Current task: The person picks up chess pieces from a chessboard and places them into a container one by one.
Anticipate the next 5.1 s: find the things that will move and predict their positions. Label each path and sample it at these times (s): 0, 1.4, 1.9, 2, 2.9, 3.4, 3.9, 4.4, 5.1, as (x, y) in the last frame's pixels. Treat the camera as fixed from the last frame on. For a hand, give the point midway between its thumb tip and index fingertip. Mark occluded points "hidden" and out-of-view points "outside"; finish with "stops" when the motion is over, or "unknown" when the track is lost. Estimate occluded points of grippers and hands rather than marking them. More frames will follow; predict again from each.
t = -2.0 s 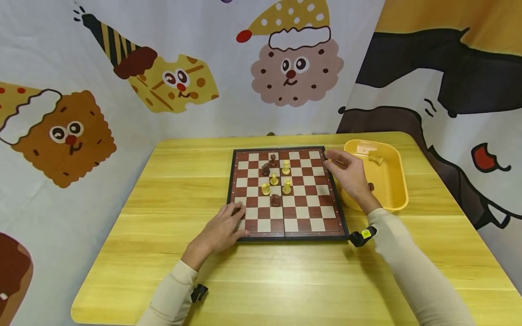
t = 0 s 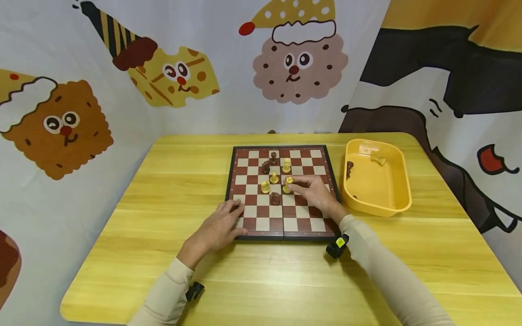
tall cream chess piece: (288, 186) (291, 179) (291, 181) (291, 182) (293, 181) (299, 181) (303, 181) (310, 176) (321, 173)
right hand: (288, 183) (292, 177) (293, 177) (292, 178) (294, 178) (300, 179) (304, 177) (312, 173) (323, 170)

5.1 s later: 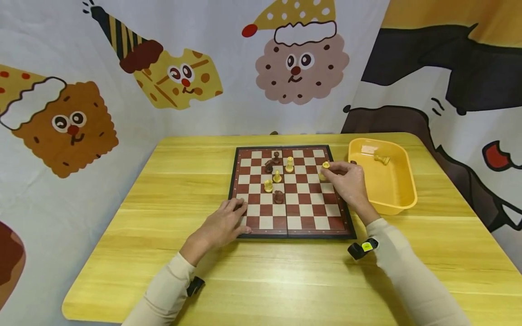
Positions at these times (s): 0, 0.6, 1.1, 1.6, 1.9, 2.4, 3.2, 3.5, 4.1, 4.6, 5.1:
tall cream chess piece: (324, 171) (334, 170) (337, 167) (349, 165) (359, 164) (378, 168) (378, 171) (366, 161) stops
right hand: (325, 168) (336, 167) (341, 165) (355, 163) (366, 163) (384, 164) (390, 162) (392, 153) (362, 154) (319, 154) (295, 161)

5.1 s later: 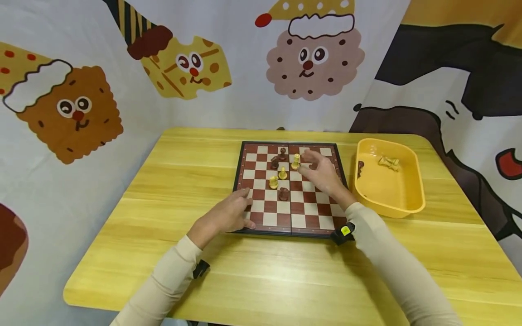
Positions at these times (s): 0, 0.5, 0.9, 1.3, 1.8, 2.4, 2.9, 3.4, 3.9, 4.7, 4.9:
cream chess piece: (296, 162) (296, 162) (296, 162) (295, 160) (305, 158) (315, 158) (328, 156) (340, 158) (356, 160) (379, 170) (384, 169)
right hand: (302, 159) (295, 157) (296, 158) (297, 155) (306, 153) (316, 153) (329, 152) (341, 153) (357, 157) (381, 164) (386, 164)

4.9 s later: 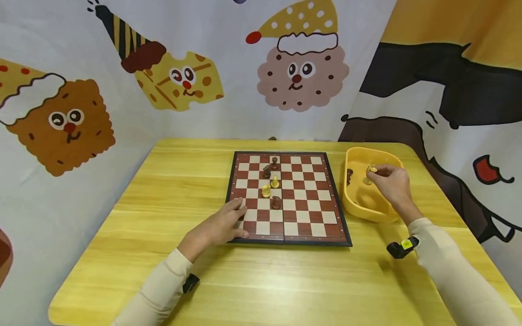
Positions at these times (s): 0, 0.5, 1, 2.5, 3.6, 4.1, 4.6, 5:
cream chess piece: (370, 176) (372, 177) (350, 189) stops
dark brown chess piece: (276, 203) (276, 203) (276, 203) (276, 203) (275, 200) (281, 189) (295, 186) (302, 187)
right hand: (373, 171) (375, 172) (372, 166) (285, 192) (276, 197) (281, 186) (295, 185) (303, 184)

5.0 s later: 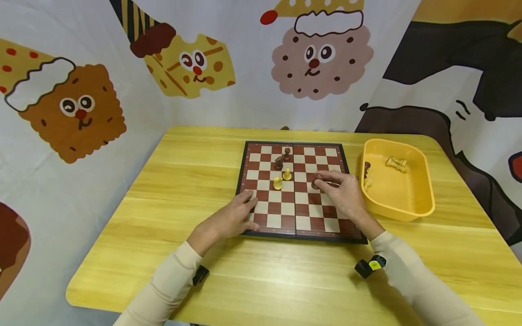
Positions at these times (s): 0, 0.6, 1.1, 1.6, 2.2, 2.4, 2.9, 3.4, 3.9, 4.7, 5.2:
dark brown chess piece: (316, 181) (326, 171) (335, 169) (344, 171) (361, 174) (365, 175) (383, 176) (375, 191) stops
right hand: (317, 178) (327, 167) (336, 165) (346, 168) (363, 170) (368, 169) (388, 171) (396, 167) (398, 160) (356, 165) (329, 167)

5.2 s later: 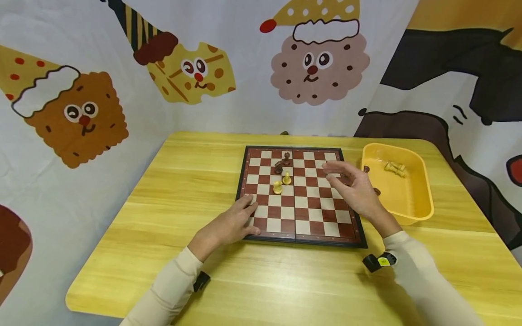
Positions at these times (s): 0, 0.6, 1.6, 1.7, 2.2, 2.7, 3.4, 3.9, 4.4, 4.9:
cream chess pawn: (286, 178) (286, 178) (286, 177) (286, 177) (287, 177) (287, 177) (292, 175) (306, 175) (312, 175) (323, 176)
right hand: (328, 171) (298, 174) (286, 175) (286, 174) (287, 176) (286, 174) (292, 173) (306, 172) (312, 172) (323, 171)

